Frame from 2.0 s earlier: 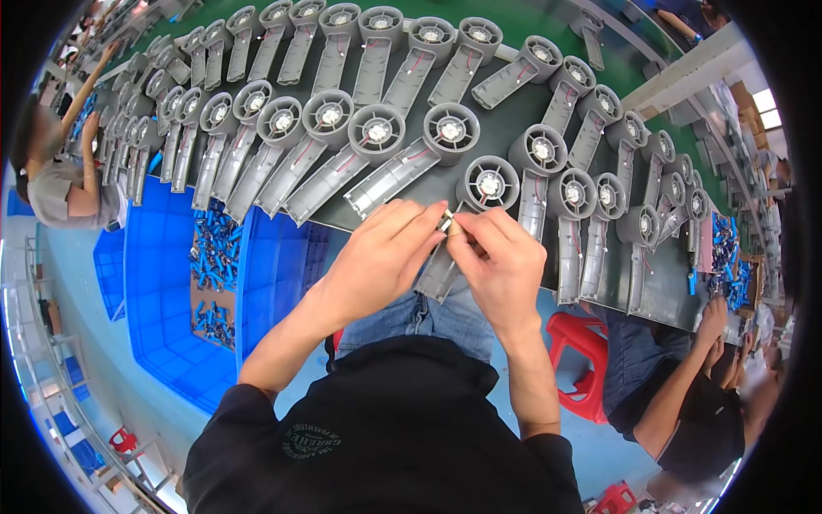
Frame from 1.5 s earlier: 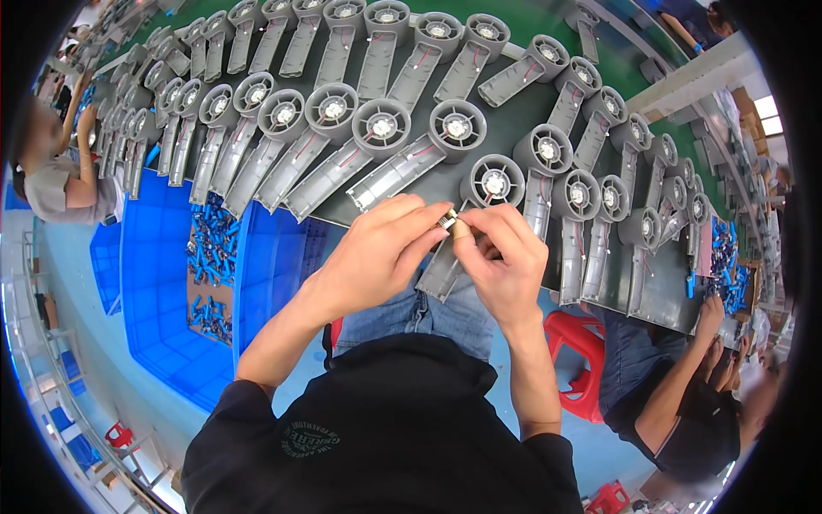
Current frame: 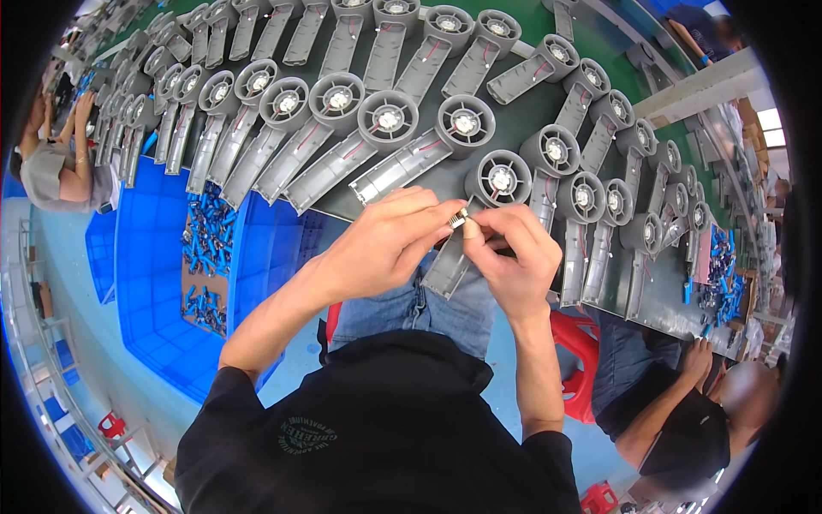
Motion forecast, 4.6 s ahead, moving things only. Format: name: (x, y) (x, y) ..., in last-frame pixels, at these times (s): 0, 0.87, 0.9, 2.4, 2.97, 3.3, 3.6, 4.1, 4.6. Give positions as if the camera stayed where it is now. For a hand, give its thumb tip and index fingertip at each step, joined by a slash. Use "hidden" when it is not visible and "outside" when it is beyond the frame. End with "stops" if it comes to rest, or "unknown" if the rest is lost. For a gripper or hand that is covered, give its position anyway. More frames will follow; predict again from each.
gray fan housing with white motor: (478, 216) (496, 214) (491, 217) outside stops
blue battery with wired circuit board: (457, 220) (474, 221) (469, 217) outside stops
gray fan housing with white motor: hidden hidden hidden outside (455, 183) (481, 196) (501, 213) stops
blue battery with wired circuit board: hidden hidden hidden (694, 289) (687, 308) (673, 317) (513, 320) (481, 224) (472, 224)
left hand: (440, 230)/(464, 203) (461, 233)/(477, 205) (462, 228)/(478, 202) outside (409, 264)/(428, 231) (456, 284)/(464, 245) (485, 271)/(495, 230) (462, 228)/(479, 195) (461, 237)/(476, 201)
right hand: (468, 223)/(477, 216) (477, 284)/(480, 288) (483, 285)/(483, 291) (687, 298)/(688, 303) (685, 309)/(677, 305) (668, 312)/(665, 297) (506, 316)/(518, 305) (485, 237)/(487, 221) (487, 230)/(486, 215)

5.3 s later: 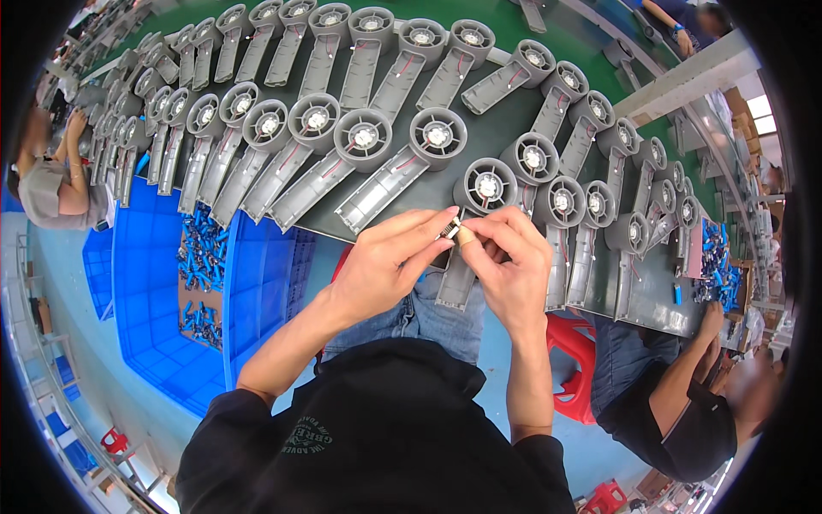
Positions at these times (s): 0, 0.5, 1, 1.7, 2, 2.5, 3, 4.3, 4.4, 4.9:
gray fan housing with white motor: (474, 224) (474, 224) (469, 216) outside outside stops
blue battery with wired circuit board: (451, 230) (423, 270) (416, 268) outside outside stops
gray fan housing with black hub: hidden hidden hidden outside outside outside (454, 203) (475, 215) stops
blue battery with wired circuit board: (678, 294) (678, 294) (678, 294) hidden hidden hidden (667, 292) (406, 273) (408, 266) (444, 223)
left hand: (442, 244)/(457, 208) (436, 239)/(453, 211) (434, 236)/(452, 213) outside outside outside (373, 285)/(398, 247) (393, 220)/(421, 205) (395, 216)/(423, 205) (432, 230)/(449, 214)
right hand: (465, 234)/(468, 224) (465, 229)/(470, 221) (473, 279)/(483, 281) outside/(476, 16) outside/(454, 17) (661, 198)/(655, 219) (670, 290)/(676, 290) (469, 264)/(471, 243) (471, 243)/(471, 223) (459, 229)/(461, 215)

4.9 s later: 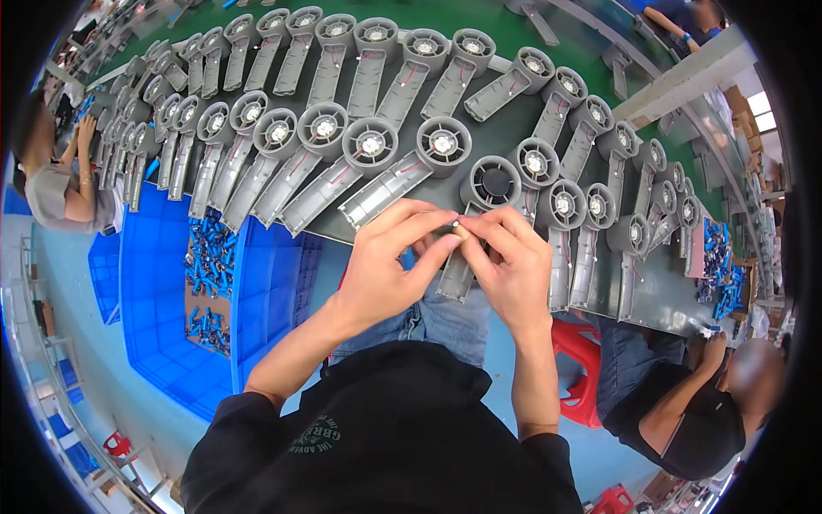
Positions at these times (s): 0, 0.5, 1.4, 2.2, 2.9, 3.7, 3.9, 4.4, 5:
gray fan housing with black hub: (478, 218) (478, 218) (478, 218) (485, 221) outside outside stops
blue battery with wired circuit board: (450, 227) (445, 217) (429, 261) (432, 264) outside outside stops
gray fan housing with white motor: outside outside outside outside outside outside outside (473, 217) (478, 199)
blue battery with wired circuit board: hidden hidden hidden hidden hidden hidden hidden (701, 309) (733, 290)
left hand: (437, 234)/(454, 218) (439, 230)/(450, 199) (433, 232)/(453, 205) (447, 234)/(466, 209) outside outside (198, 41)/(214, 18) (407, 288)/(419, 250) (439, 275)/(443, 231)
right hand: (464, 232)/(465, 219) (465, 231)/(470, 225) (466, 223)/(473, 217) (483, 299)/(485, 308) outside/(433, 14) (612, 142)/(614, 162) (688, 270)/(680, 291) (702, 317)/(710, 301) (733, 301)/(745, 295)

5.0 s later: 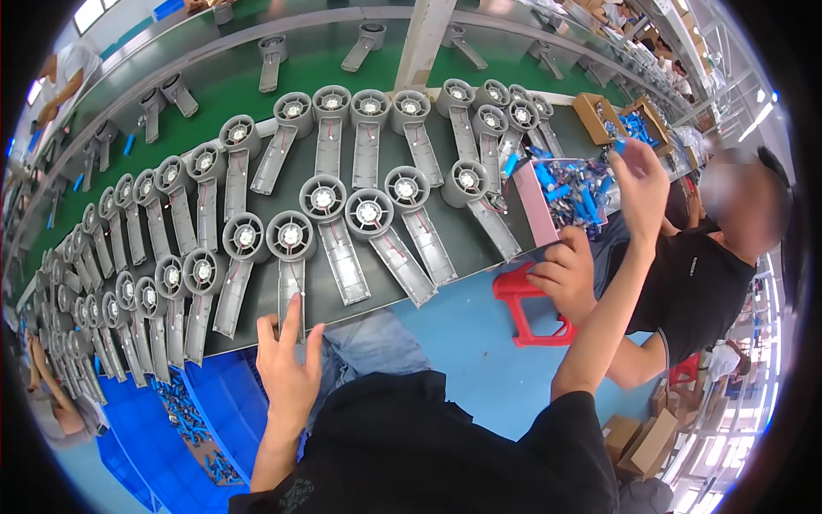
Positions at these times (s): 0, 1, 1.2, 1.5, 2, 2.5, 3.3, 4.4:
blue battery with wired circuit board: (619, 146) (636, 155) (500, 193) (305, 287) (222, 312) (246, 304) (264, 291) (262, 328)
left hand: (318, 331)/(295, 298) (292, 326)/(279, 305) (317, 320)/(312, 293) (316, 305)/(296, 267) (257, 310)/(254, 289) (290, 280)/(290, 272) (291, 295)/(281, 263) (285, 297)/(286, 268)
right hand: (626, 156)/(636, 140) (630, 153)/(639, 141) (541, 179)/(549, 150) (366, 263)/(371, 232) (338, 287)/(328, 279) (305, 283)/(297, 266) (304, 275)/(302, 267) (302, 275)/(298, 268)

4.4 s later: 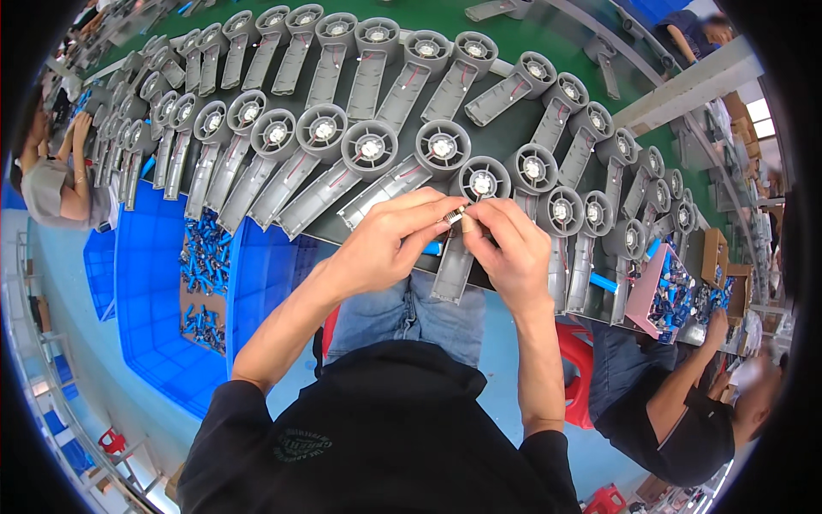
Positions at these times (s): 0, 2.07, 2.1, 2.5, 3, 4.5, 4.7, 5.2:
blue battery with wired circuit board: (433, 248) outside stops
gray fan housing with black hub: hidden (207, 0) (205, 0) outside outside (469, 213) stops
gray fan housing with dark hub: hidden outside outside outside outside (488, 6) stops
blue battery with wired circuit board: hidden hidden hidden hidden hidden (657, 268) (564, 274) (402, 205)
left hand: (439, 226)/(459, 200) (203, 9)/(193, 16) (209, 6)/(200, 13) (177, 3)/(180, 3) (334, 26)/(336, 51) (437, 246)/(438, 236) (515, 267)/(536, 225) (400, 213)/(404, 184)
right hand: (468, 216)/(474, 209) outside outside/(284, 0) outside (543, 25)/(539, 31) (668, 282)/(672, 269) (616, 269)/(625, 249) (490, 249)/(495, 225)

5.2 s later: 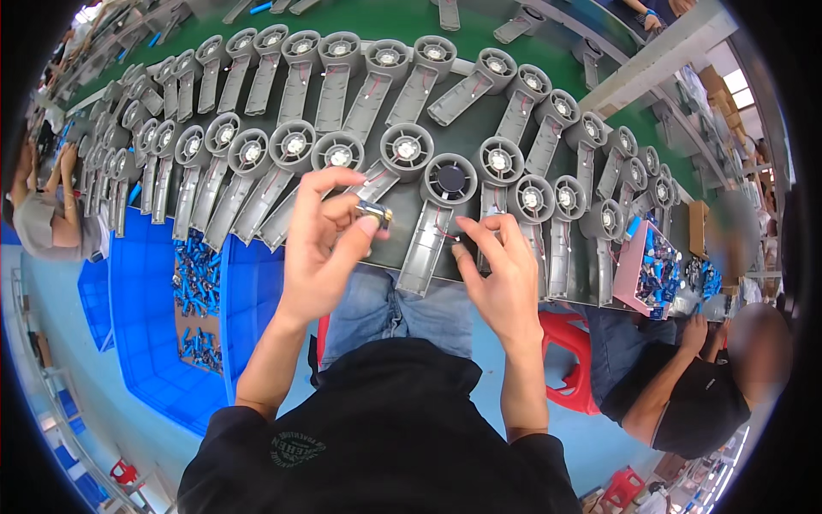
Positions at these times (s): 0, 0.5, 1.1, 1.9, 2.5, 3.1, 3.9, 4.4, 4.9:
gray fan housing with black hub: (437, 212) (437, 212) (437, 212) (437, 212) (437, 212) (447, 84) outside stops
blue battery with wired circuit board: (372, 212) (387, 216) (403, 221) (399, 261) (398, 263) (355, 183) (263, 7) stops
left hand: (370, 219)/(371, 191) (417, 242)/(412, 232) (404, 232)/(410, 206) (398, 234)/(413, 206) (397, 231)/(419, 206) (387, 105)/(413, 93) (181, 27)/(171, 21) (160, 58)/(160, 65) (113, 101)/(119, 86)
right hand: (464, 246)/(466, 223) (450, 245)/(431, 226) (428, 230)/(429, 219) (427, 223)/(433, 215) (430, 225)/(436, 217) (480, 161)/(480, 189) (321, 2)/(337, 14) (470, 65)/(472, 70) (663, 267)/(660, 273)

